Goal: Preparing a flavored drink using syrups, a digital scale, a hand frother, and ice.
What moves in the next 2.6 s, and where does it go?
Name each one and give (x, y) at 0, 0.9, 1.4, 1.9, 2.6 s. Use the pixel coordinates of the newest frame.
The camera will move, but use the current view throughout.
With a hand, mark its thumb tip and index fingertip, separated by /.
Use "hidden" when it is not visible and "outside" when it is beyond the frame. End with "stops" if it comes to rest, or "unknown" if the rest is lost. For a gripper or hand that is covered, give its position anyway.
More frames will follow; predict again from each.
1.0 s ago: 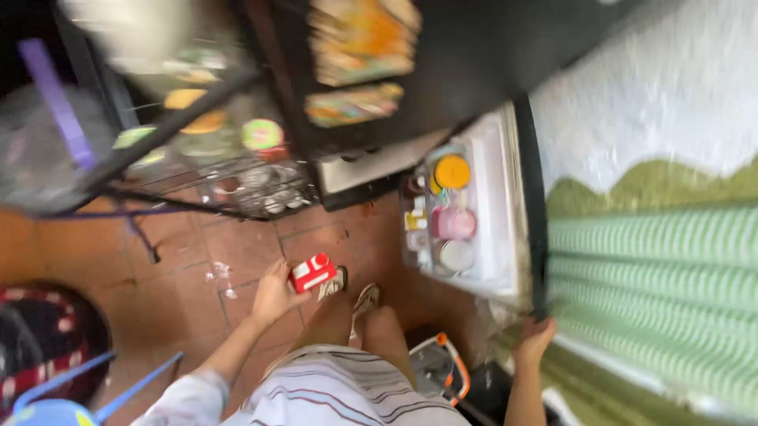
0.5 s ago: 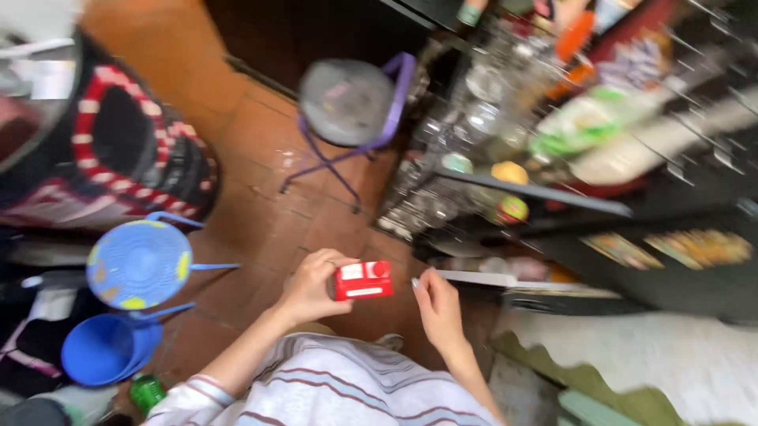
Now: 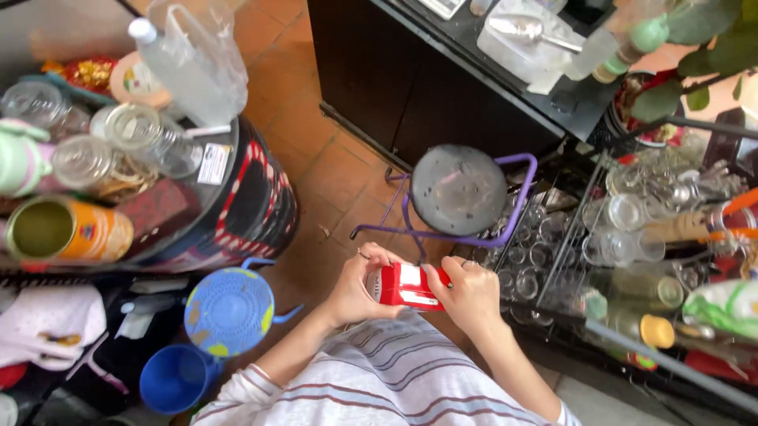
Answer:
red drink carton: (409, 286) outside outside outside (439, 39)
small red screw cap: (442, 278) outside outside outside outside
left hand: (402, 306)/(386, 265) outside outside outside (428, 25)/outside
right hand: (428, 266)/(448, 276) outside outside (389, 16)/(394, 5) (405, 76)/(449, 64)

